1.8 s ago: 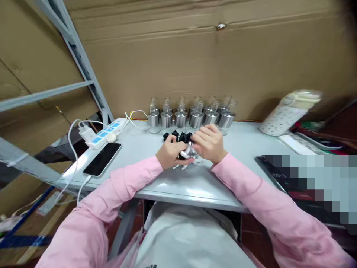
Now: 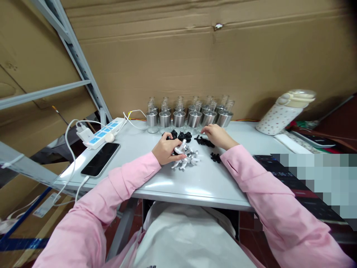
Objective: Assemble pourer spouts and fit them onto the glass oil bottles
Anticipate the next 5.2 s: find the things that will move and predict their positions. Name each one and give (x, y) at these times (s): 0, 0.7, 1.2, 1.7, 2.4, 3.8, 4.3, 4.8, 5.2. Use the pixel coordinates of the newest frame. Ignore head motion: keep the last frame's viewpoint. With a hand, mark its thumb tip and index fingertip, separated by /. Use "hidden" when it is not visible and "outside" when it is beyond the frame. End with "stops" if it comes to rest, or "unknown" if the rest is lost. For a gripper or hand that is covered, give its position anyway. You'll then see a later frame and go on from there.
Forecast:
thin black tube: (199, 136) (195, 136) hidden hidden hidden (219, 140) (216, 144) (210, 142) hidden
right hand: (206, 131)/(201, 134) (202, 136)/(194, 136) (206, 136)/(196, 135) (210, 137)/(199, 134) (217, 138)/(211, 138) (225, 143)/(223, 142) (221, 149)/(219, 149) (210, 146)/(213, 145) (205, 147)/(209, 142)

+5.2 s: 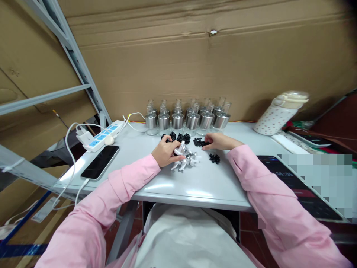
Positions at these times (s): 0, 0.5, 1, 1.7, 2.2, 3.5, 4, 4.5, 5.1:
small black spout cap: hidden hidden hidden hidden (180, 140) (211, 135) (214, 151) hidden hidden
right hand: (203, 148)/(207, 144) (196, 147)/(199, 140) (197, 145)/(199, 143) (194, 132)/(193, 131) (184, 139)/(180, 140) (208, 136)/(212, 139) (214, 154)/(215, 154) (218, 160)/(218, 152) (216, 162)/(216, 152)

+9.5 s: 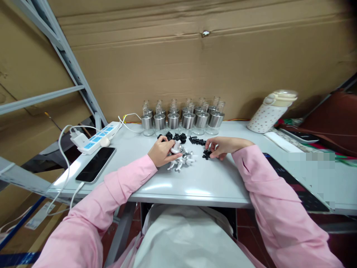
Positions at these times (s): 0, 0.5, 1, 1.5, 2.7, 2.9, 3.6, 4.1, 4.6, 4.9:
silver pourer spout: (176, 147) (177, 148) (177, 148) (176, 148) (177, 148) (177, 148) (178, 149) (175, 148) (178, 144) (178, 140)
left hand: (182, 155)/(175, 151) (183, 155)/(174, 151) (183, 155)/(175, 151) (182, 155)/(174, 151) (182, 155)/(174, 152) (183, 155)/(174, 152) (183, 156)/(174, 153) (181, 156)/(181, 141) (178, 148)/(175, 140) (177, 145)/(171, 139)
right hand: (209, 159)/(207, 150) (201, 156)/(205, 152) (202, 154)/(204, 155) (204, 154)/(207, 151) (207, 159)/(206, 152) (206, 161)/(205, 153) (203, 153)/(204, 151) (179, 152)/(172, 148) (183, 140)/(192, 150) (182, 137)/(189, 148)

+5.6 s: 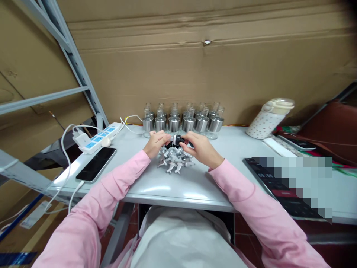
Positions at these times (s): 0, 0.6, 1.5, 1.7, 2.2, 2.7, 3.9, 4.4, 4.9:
silver pourer spout: (173, 138) (164, 133) (176, 151) hidden hidden hidden hidden hidden hidden
black pourer stopper: (179, 140) (199, 124) (194, 127) (192, 129) (177, 142) (175, 144) stops
left hand: (169, 133)/(165, 146) (160, 131)/(161, 133) (178, 152)/(180, 149) (174, 145)/(175, 141) (174, 146)/(175, 144) (158, 135)/(157, 134) (154, 139)/(155, 138) (156, 128)/(138, 119) unknown
right hand: (181, 143)/(181, 143) (201, 128)/(201, 122) (199, 129)/(195, 124) (197, 130)/(195, 127) (181, 145)/(179, 143) (192, 135)/(187, 135) (211, 120)/(219, 110) (206, 128)/(227, 116) (200, 126)/(222, 113)

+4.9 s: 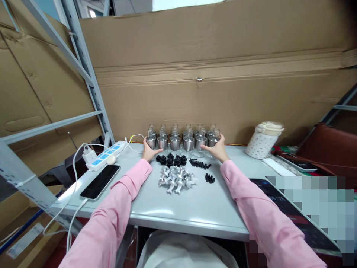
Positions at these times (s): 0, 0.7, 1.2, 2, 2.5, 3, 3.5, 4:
right hand: (200, 146)/(220, 133) (209, 140)/(213, 138) (200, 144)/(220, 130) (182, 150)/(179, 143) (231, 134)/(225, 137) (226, 134)/(210, 138) (223, 136)/(210, 139) (223, 137)/(218, 142)

